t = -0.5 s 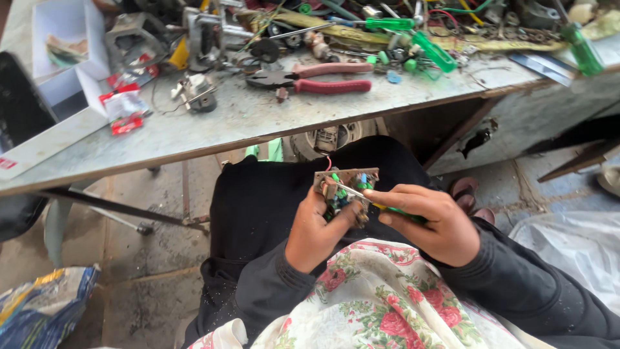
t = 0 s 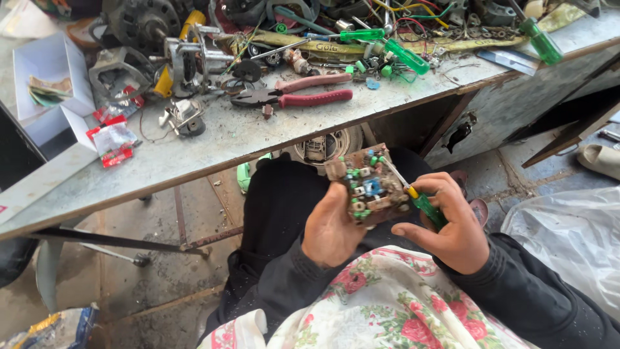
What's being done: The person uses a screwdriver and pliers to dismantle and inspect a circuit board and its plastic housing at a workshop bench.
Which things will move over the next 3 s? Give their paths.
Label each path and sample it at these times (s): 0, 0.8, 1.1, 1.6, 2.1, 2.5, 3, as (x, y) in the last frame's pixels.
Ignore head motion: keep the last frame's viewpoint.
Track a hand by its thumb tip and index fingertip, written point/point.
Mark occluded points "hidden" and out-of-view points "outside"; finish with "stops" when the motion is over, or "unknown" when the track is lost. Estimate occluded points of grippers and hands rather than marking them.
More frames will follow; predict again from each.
brown circuit board with green components: (368, 186) (345, 204) (351, 207) (351, 197) (348, 192) (353, 196) (359, 201)
green-handled screwdriver with yellow collar: (414, 194) (397, 202) (403, 224) (416, 226) (406, 221) (406, 225) (403, 220)
left hand: (344, 186)/(368, 165) (314, 183)/(345, 160) (331, 189)/(344, 154) (372, 207)/(340, 147) (386, 207)/(333, 157) (373, 201)/(328, 158) (340, 186)/(341, 162)
right hand: (397, 229)/(412, 188) (395, 223)/(392, 203) (410, 241)/(399, 212) (428, 247)/(412, 216) (417, 249)/(403, 212) (414, 247)/(399, 212) (408, 244)/(396, 209)

